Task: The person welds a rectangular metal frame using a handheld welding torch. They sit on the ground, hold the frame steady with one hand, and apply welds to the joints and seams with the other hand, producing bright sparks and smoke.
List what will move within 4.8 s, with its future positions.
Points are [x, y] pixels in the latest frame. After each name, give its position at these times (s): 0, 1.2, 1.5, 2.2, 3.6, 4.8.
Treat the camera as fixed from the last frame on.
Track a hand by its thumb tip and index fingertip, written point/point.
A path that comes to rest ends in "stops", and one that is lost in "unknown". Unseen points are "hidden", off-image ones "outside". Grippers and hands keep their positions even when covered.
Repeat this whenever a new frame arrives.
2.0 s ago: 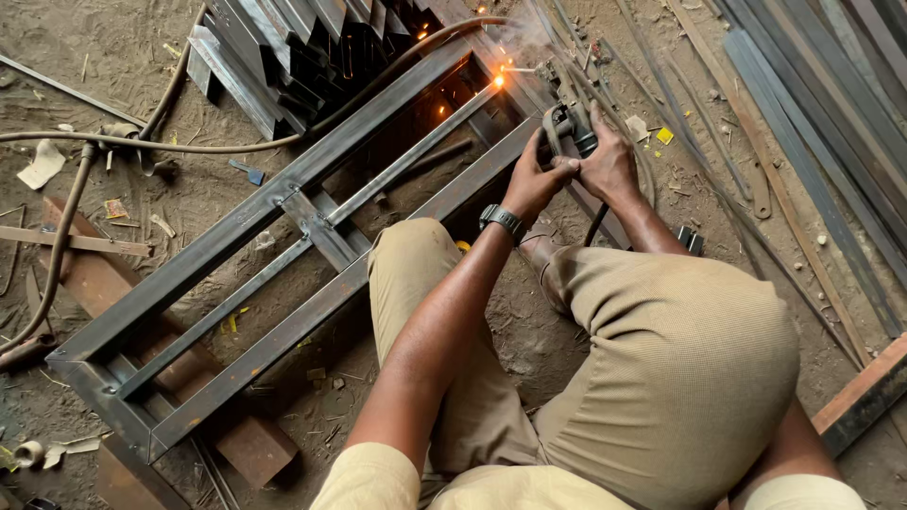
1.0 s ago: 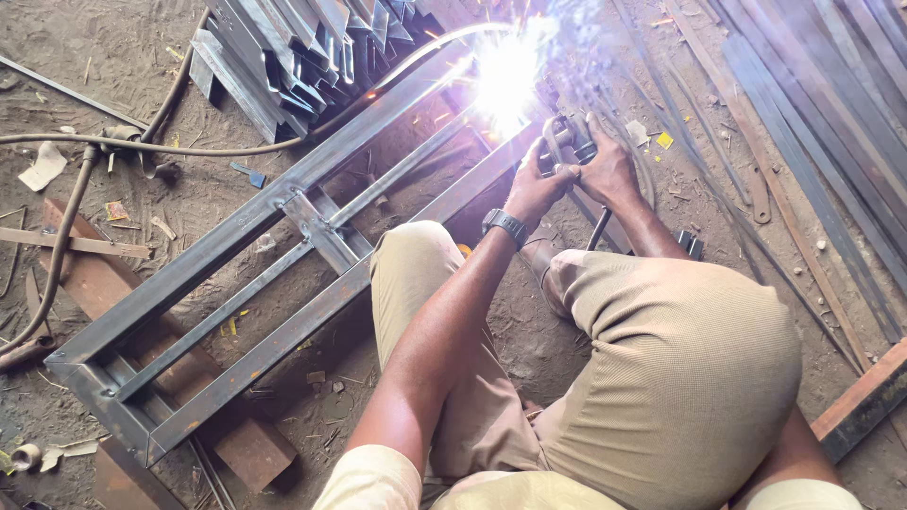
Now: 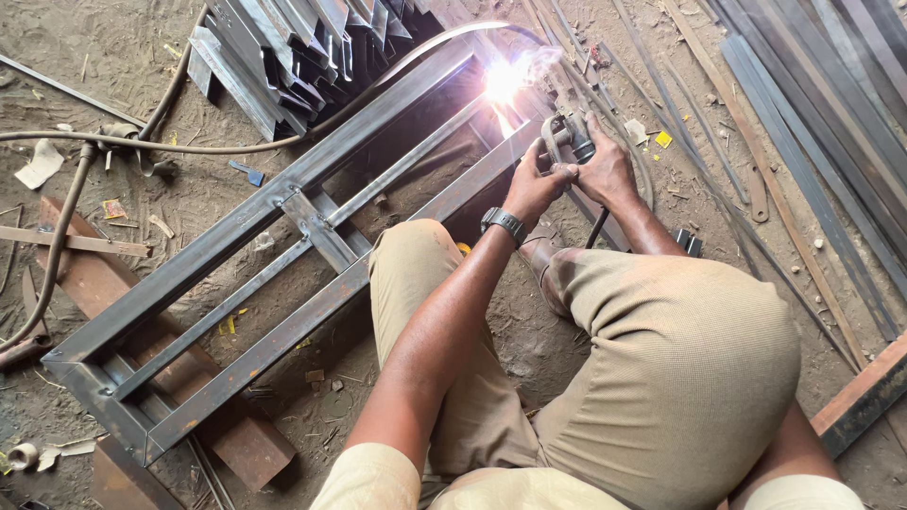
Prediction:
welding electrode holder: [570, 123] [573, 122] [574, 123] [570, 121] [593, 157] [594, 157]
left hand: [574, 171]/[549, 136] [577, 166]/[548, 133] [577, 169]/[549, 135] [573, 166]/[547, 131] [600, 201]/[586, 173] [594, 201]/[581, 166]
right hand: [559, 168]/[598, 111] [561, 168]/[601, 110] [562, 168]/[599, 110] [556, 164]/[602, 107] [586, 197]/[624, 145] [580, 196]/[625, 143]

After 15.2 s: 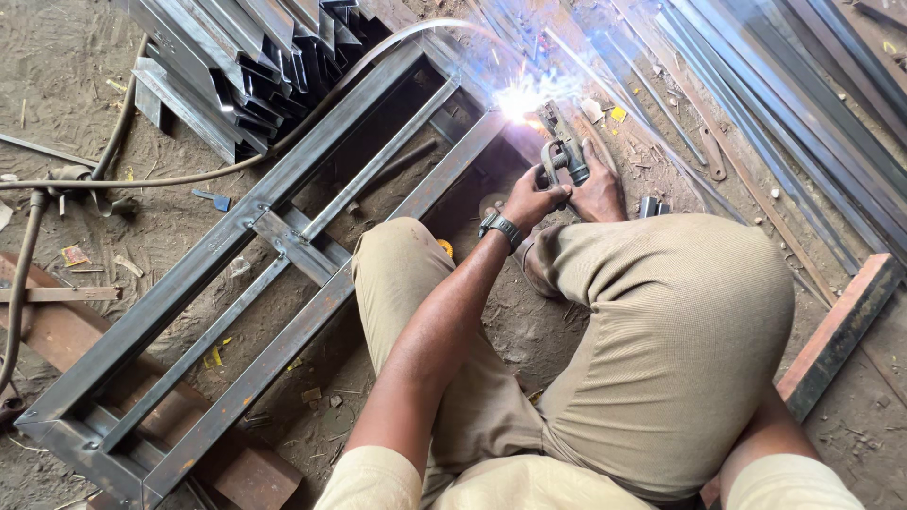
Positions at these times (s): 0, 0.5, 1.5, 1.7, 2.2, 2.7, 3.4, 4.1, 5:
welding electrode holder: [564, 149] [565, 148] [563, 150] [563, 151] [561, 152] [560, 154] [562, 163] [560, 179] [556, 188]
left hand: [567, 188]/[555, 166] [567, 189]/[553, 164] [565, 190]/[549, 168] [565, 189]/[551, 169] [562, 193]/[553, 167] [562, 193]/[553, 171] [561, 196]/[544, 170] [552, 220]/[540, 190] [546, 225]/[535, 196]
right hand: [558, 188]/[592, 139] [555, 186]/[594, 136] [551, 189]/[591, 137] [551, 189]/[589, 139] [551, 190]/[591, 138] [549, 190]/[588, 140] [549, 181]/[586, 140] [543, 217]/[588, 178] [537, 224]/[586, 183]

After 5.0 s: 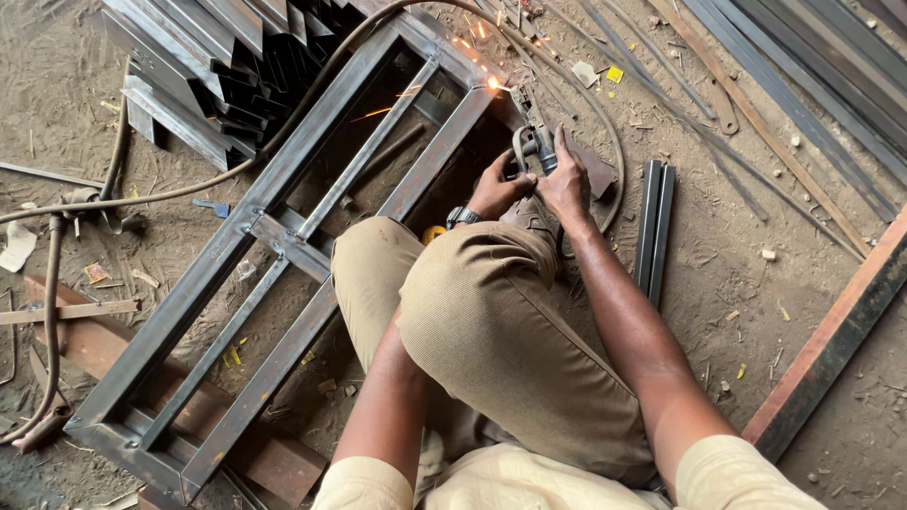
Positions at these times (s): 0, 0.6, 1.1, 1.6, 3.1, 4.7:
welding electrode holder: [536, 136] [539, 136] [537, 137] [537, 135] [538, 137] outside
left hand: [532, 177]/[518, 149] [534, 178]/[519, 150] [533, 174]/[522, 146] [532, 176]/[520, 143] [535, 179]/[519, 149] [391, 132]/[378, 123]
right hand: [521, 177]/[565, 124] [526, 177]/[569, 126] [523, 171]/[566, 123] [529, 166]/[567, 121] [528, 175]/[568, 127] outside

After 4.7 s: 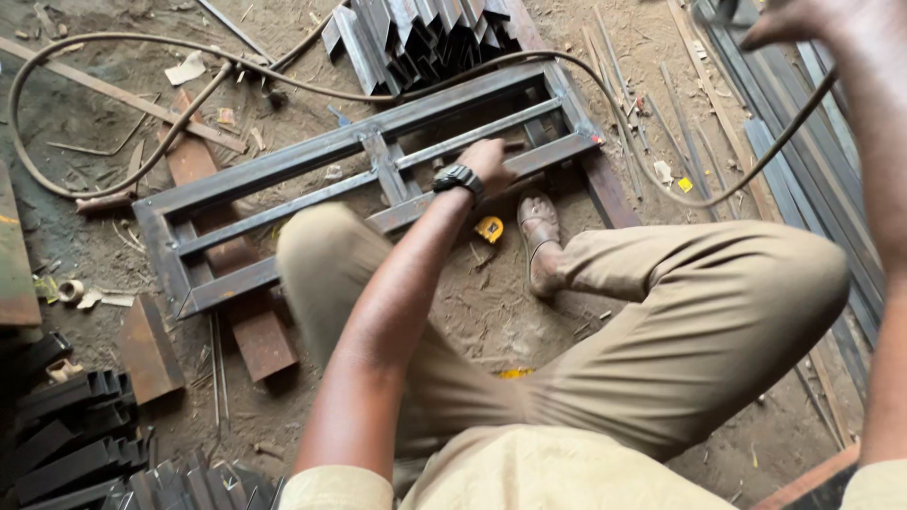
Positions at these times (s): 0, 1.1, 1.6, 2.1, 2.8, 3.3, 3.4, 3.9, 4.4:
welding electrode holder: [734, 11] [700, 69] [710, 92] [742, 89] [595, 98] stops
long brown welding cable: [432, 89] [462, 64] [464, 49] outside outside stops
left hand: [509, 173]/[501, 157] [472, 71]/[476, 62] [472, 56]/[472, 57] [566, 4]/outside [605, 137]/[587, 113] stops
right hand: [733, 87]/[756, 12] [672, 134]/[702, 86] [696, 143]/[733, 106] [716, 142]/[766, 105] [582, 138]/[625, 87] [579, 142]/[629, 95] [577, 137]/[628, 83] [582, 137]/[629, 85] [581, 145]/[627, 99]

